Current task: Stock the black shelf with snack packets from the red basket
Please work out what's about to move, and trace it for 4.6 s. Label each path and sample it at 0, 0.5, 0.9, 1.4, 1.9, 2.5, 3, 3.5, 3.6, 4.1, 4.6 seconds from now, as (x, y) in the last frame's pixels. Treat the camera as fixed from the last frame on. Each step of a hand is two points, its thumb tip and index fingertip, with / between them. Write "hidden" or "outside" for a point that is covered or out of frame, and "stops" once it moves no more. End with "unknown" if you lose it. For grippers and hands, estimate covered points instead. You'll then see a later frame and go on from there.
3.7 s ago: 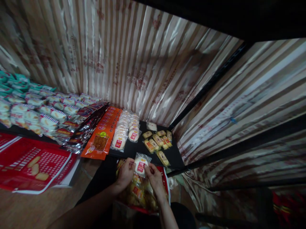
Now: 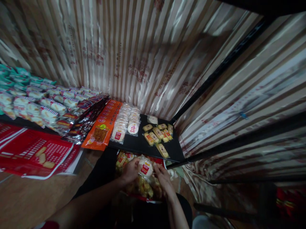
white rice cracker packet with red label: (145, 168) (139, 147) (134, 136) (133, 132) stops
left hand: (140, 165)/(142, 163) (134, 152)/(134, 145) (133, 149)/(135, 140) (132, 146)/(136, 138) (133, 146)/(135, 138) (135, 145)/(137, 139) (132, 173)/(138, 171) (129, 171)/(135, 168) (128, 171)/(135, 168) (127, 170)/(133, 167) (137, 165)/(136, 159)
right hand: (153, 163)/(152, 170) (144, 147)/(143, 147) (139, 135)/(138, 134) (138, 133)/(139, 128) (138, 134)/(138, 129) (139, 134)/(138, 129) (152, 170)/(151, 166) (148, 180)/(149, 168) (148, 180)/(149, 167) (156, 168)/(154, 166) (156, 163)/(152, 162)

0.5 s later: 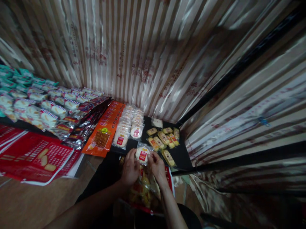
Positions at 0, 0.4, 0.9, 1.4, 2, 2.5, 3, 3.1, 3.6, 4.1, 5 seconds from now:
white rice cracker packet with red label: (143, 155) (137, 141) (136, 137) stops
white rice cracker packet with red label: hidden hidden hidden hidden hidden hidden hidden hidden hidden (155, 179) (140, 156)
left hand: (137, 160)/(137, 151) (136, 156)/(138, 146) (135, 153)/(139, 144) (136, 153)/(138, 143) (138, 152)/(140, 145) (135, 183)/(142, 180) (131, 181)/(139, 177) (131, 181)/(138, 177) (129, 179)/(136, 176) (141, 176)/(140, 167) (132, 161)/(131, 157)
right hand: (149, 155)/(147, 155) (142, 140)/(141, 139) (141, 138)/(143, 133) (141, 139)/(141, 134) (143, 140)/(142, 134) (156, 180)/(155, 174) (152, 190)/(153, 175) (152, 190)/(153, 175) (161, 178)/(158, 175) (162, 174)/(157, 171) (146, 156)/(144, 156)

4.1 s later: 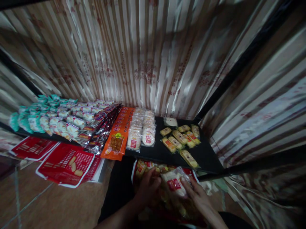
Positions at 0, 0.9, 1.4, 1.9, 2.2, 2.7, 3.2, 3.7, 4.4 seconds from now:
white rice cracker packet with red label: (175, 183) (155, 158) (149, 144) stops
left hand: (158, 179)/(156, 170) (147, 164)/(146, 159) (149, 160)/(150, 150) (149, 159)/(149, 148) (148, 159)/(151, 153) (155, 186)/(155, 175) (155, 189)/(154, 175) (154, 190)/(155, 175) (161, 180)/(159, 174)
right hand: (182, 177)/(177, 174) (160, 158)/(159, 159) (155, 143)/(154, 143) (153, 143)/(154, 140) (165, 157)/(164, 153) (162, 178)/(159, 172) (169, 172)/(167, 171) (166, 166)/(163, 168) (176, 190)/(174, 187)

